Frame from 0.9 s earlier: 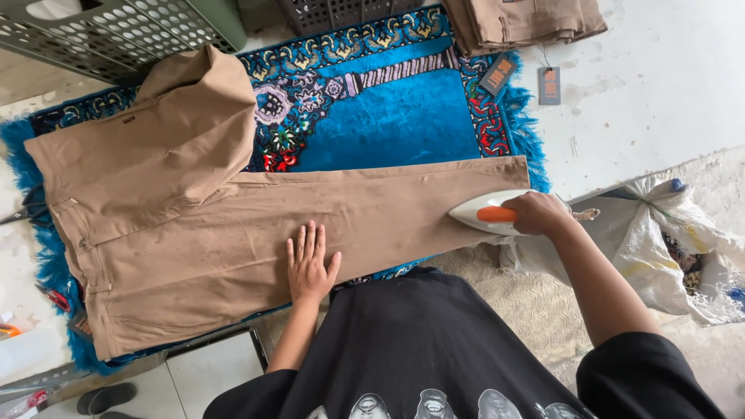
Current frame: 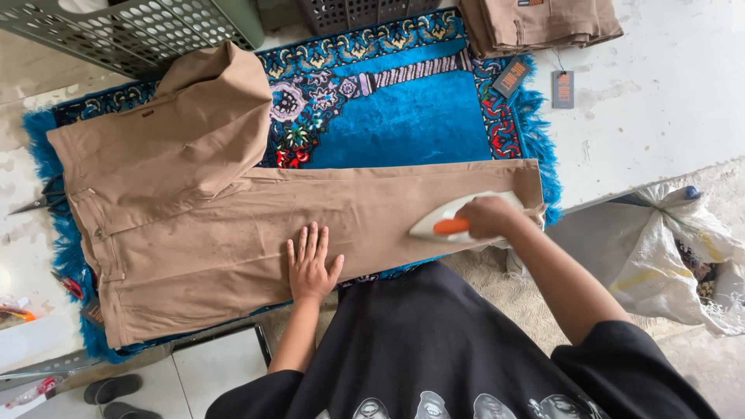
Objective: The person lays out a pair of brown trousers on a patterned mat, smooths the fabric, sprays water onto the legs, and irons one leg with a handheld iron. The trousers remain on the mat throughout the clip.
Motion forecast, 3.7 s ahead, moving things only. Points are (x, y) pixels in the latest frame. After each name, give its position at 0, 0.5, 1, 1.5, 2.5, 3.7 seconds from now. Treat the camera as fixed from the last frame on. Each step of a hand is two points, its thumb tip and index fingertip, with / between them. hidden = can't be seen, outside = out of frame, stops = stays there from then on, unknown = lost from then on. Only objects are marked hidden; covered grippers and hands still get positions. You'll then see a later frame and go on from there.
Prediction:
white iron with orange handle: (463, 221) (453, 192) (464, 193) (433, 213) (450, 210) (461, 184)
right hand: (472, 231)/(459, 223) (461, 203)/(456, 188) (468, 195)/(468, 178) (439, 217)/(437, 204) (452, 214)/(455, 206) (460, 185)/(468, 176)

